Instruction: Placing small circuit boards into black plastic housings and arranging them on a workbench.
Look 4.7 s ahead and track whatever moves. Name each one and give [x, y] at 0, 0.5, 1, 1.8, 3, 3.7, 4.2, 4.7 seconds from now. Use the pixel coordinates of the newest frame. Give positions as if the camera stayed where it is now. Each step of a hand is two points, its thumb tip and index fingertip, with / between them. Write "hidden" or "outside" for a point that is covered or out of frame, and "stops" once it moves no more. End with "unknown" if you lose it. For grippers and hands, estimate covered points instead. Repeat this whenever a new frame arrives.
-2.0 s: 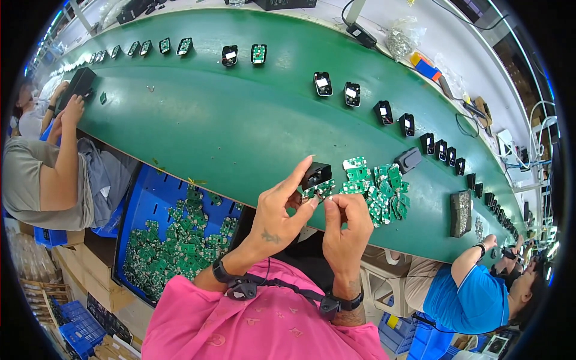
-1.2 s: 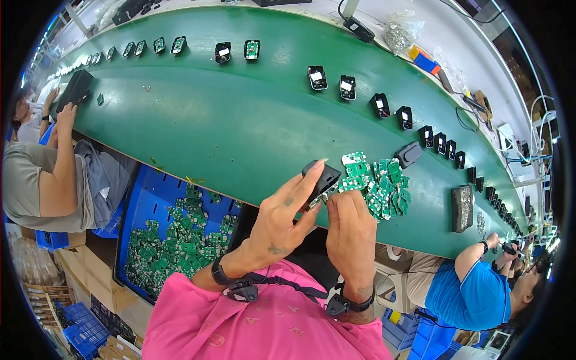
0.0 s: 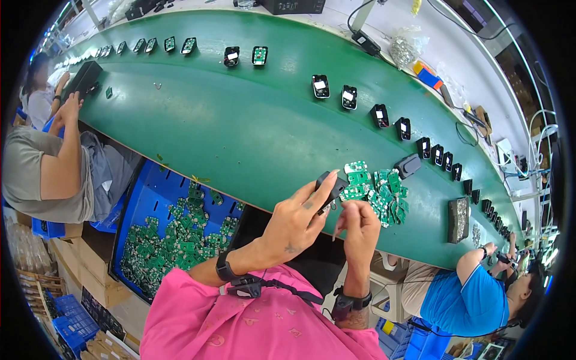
black plastic housing: [331, 186] [333, 193] [332, 196] [345, 207] [350, 216] [356, 217] [342, 209] [341, 216]
small green circuit board: [337, 202] [339, 212] [353, 210] [352, 221] [350, 214] [355, 216] [342, 206] [341, 215]
left hand: [323, 212]/[334, 172] [320, 188]/[329, 179] [326, 193]/[329, 177] [331, 217]/[340, 179] [333, 214]/[337, 186] [339, 210]/[342, 190] [333, 197]/[337, 179] [331, 209]/[340, 187]
right hand: [346, 204]/[339, 206] [348, 212]/[348, 213] [356, 211]/[348, 214] [348, 219]/[344, 224] [348, 211]/[350, 195] [353, 204]/[351, 191] [339, 210]/[347, 189] [335, 217]/[339, 193]

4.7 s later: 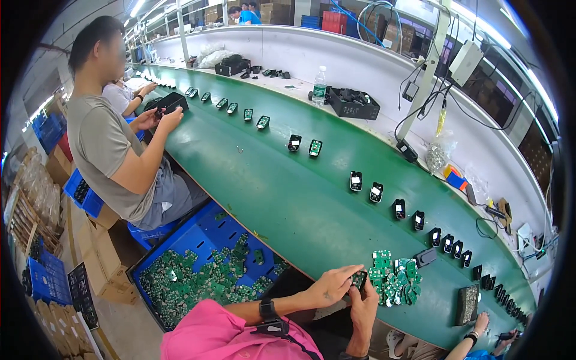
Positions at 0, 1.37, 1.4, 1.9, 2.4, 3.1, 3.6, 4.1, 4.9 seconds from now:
black plastic housing: [359, 281] [371, 268] [371, 266] [339, 188] [334, 156] stops
small green circuit board: [359, 280] [371, 268] [371, 266] [339, 187] [334, 155] stops
black plastic housing: [356, 181] [356, 181] [356, 181] [356, 181] [356, 181] [359, 250] [360, 258] stops
small green circuit board: [382, 263] [382, 263] [382, 263] [382, 263] [382, 263] [382, 263] [384, 267] [343, 278] [354, 259]
left hand: [352, 280]/[362, 264] [363, 262]/[361, 251] [363, 267]/[363, 252] [334, 206]/[335, 179] [328, 174]/[332, 147] [347, 267]/[360, 240] [339, 265]/[337, 249] [355, 287]/[358, 275] [337, 274]/[335, 256]
right hand: [353, 289]/[360, 272] [372, 277]/[368, 264] [371, 278]/[369, 264] [347, 269]/[360, 258] [343, 269]/[348, 266] [382, 271]/[396, 268] [378, 275]/[398, 265] [350, 291]/[365, 274] [365, 261]/[357, 269]

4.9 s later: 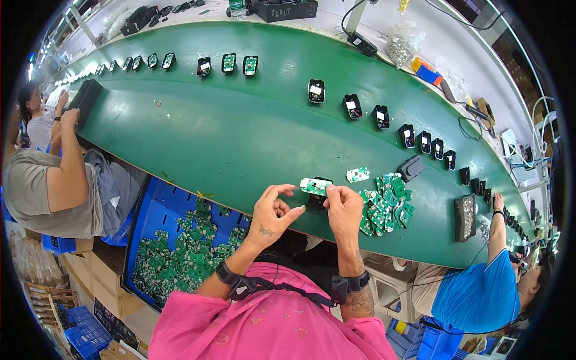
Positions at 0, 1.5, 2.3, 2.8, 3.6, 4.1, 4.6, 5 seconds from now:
black plastic housing: [318, 198] [327, 188] [344, 193] [355, 200] [361, 211] [347, 203] [336, 214] [340, 217]
small green circuit board: [316, 186] [325, 193] [337, 202] [344, 210] [350, 218] [339, 210] [340, 216] [343, 228]
left hand: [300, 210]/[292, 187] [321, 201]/[328, 179] [331, 212]/[330, 178] [337, 218]/[335, 181] [334, 226]/[352, 195] [329, 220]/[338, 190] [326, 201]/[334, 189] [332, 217]/[336, 191]
right hand: [330, 185]/[324, 196] [335, 196]/[335, 204] [345, 212]/[346, 212] [348, 217]/[348, 218] [351, 225]/[351, 224] [343, 216]/[344, 214] [347, 218]/[349, 218] [356, 217]/[352, 227]

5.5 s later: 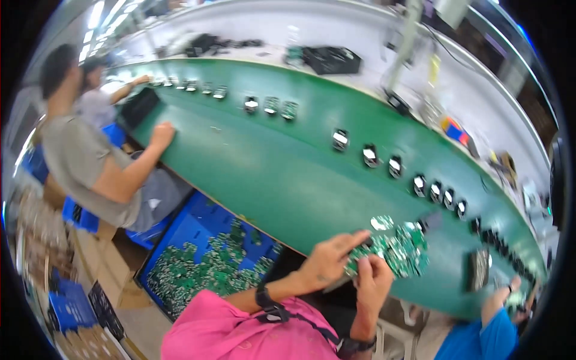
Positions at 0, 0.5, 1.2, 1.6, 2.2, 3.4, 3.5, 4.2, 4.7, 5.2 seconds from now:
black plastic housing: [362, 246] [358, 254] [364, 252] [364, 255] [364, 254] [344, 270] [340, 257] [344, 240] [295, 119] [296, 115]
small green circuit board: [358, 261] [359, 265] [361, 257] [365, 255] [364, 252] [342, 271] [340, 258] [344, 240] [296, 119] [296, 114]
black plastic housing: [340, 139] [340, 139] [340, 139] [340, 139] [340, 139] [340, 139] [340, 139] [340, 139] [340, 139] [327, 129]
left hand: [347, 253]/[364, 230] [349, 262]/[366, 236] [346, 255]/[355, 234] [348, 255]/[356, 237] [355, 253]/[359, 236] [344, 255]/[350, 249] [336, 246]/[345, 240] [341, 260]/[349, 220] [295, 137]/[297, 113] [322, 148]/[321, 111]
right hand: [364, 257]/[360, 263] [368, 259]/[366, 265] [358, 259]/[359, 262] [361, 255]/[363, 258] [367, 250]/[366, 240] [356, 259]/[353, 251] [351, 248]/[338, 254] [346, 241]/[351, 229] [325, 237]/[331, 230] [326, 237]/[330, 233]

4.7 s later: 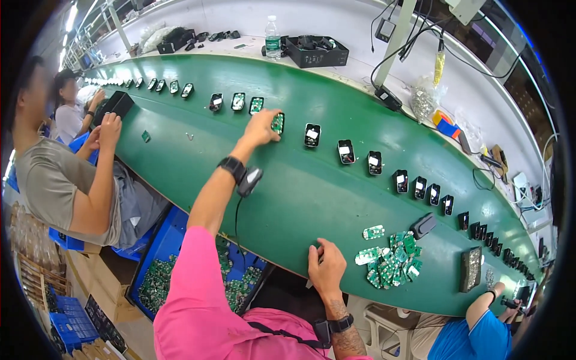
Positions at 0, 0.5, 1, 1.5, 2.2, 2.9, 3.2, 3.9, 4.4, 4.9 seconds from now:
black plastic housing: [311, 136] [310, 133] [333, 244] [341, 251] [341, 251] [341, 251] [341, 251] [341, 249] [344, 259] [337, 259]
small green circuit board: [373, 232] [373, 232] [370, 229] [373, 253] [341, 260] [340, 256] [337, 266] [340, 255] [343, 263] [333, 268]
left hand: [278, 139]/[280, 112] [307, 150]/[305, 110] [329, 258]/[335, 225] [331, 265]/[324, 241] [331, 262]/[332, 258] [328, 265]/[329, 251] [329, 274]/[337, 238] [338, 262]/[344, 241] [340, 268]/[347, 244] [334, 270]/[340, 247]
right hand: [313, 248]/[320, 240] [314, 248]/[319, 244] [363, 232]/[380, 231] [375, 251]/[377, 251] [353, 258]/[347, 266] [348, 257]/[344, 266] [348, 262]/[346, 268] [348, 256]/[350, 261] [352, 263]/[350, 265] [349, 270]/[352, 267]

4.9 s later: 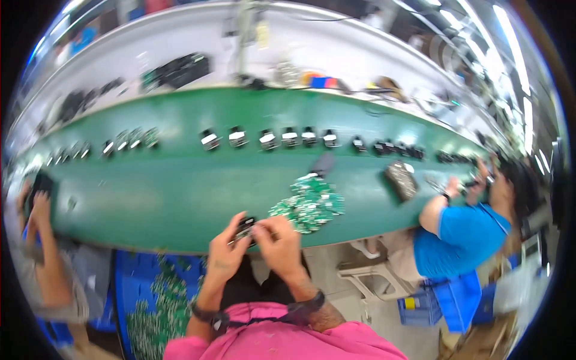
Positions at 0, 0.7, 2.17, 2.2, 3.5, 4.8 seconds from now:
black plastic housing: [245, 226] [244, 232] [246, 234] [249, 233] [258, 237] [269, 244]
small green circuit board: [243, 234] [239, 241] [243, 242] [247, 242] [261, 248] [279, 255]
left hand: [248, 237]/[242, 215] [245, 241]/[239, 217] [245, 249]/[237, 222] [249, 246]/[240, 219] [256, 257]/[256, 223] [273, 262]/[269, 227]
right hand: [257, 229]/[260, 226] [246, 235]/[249, 230] [246, 248]/[248, 246] [252, 246]/[254, 245] [270, 252]/[271, 250] [289, 242]/[289, 250]

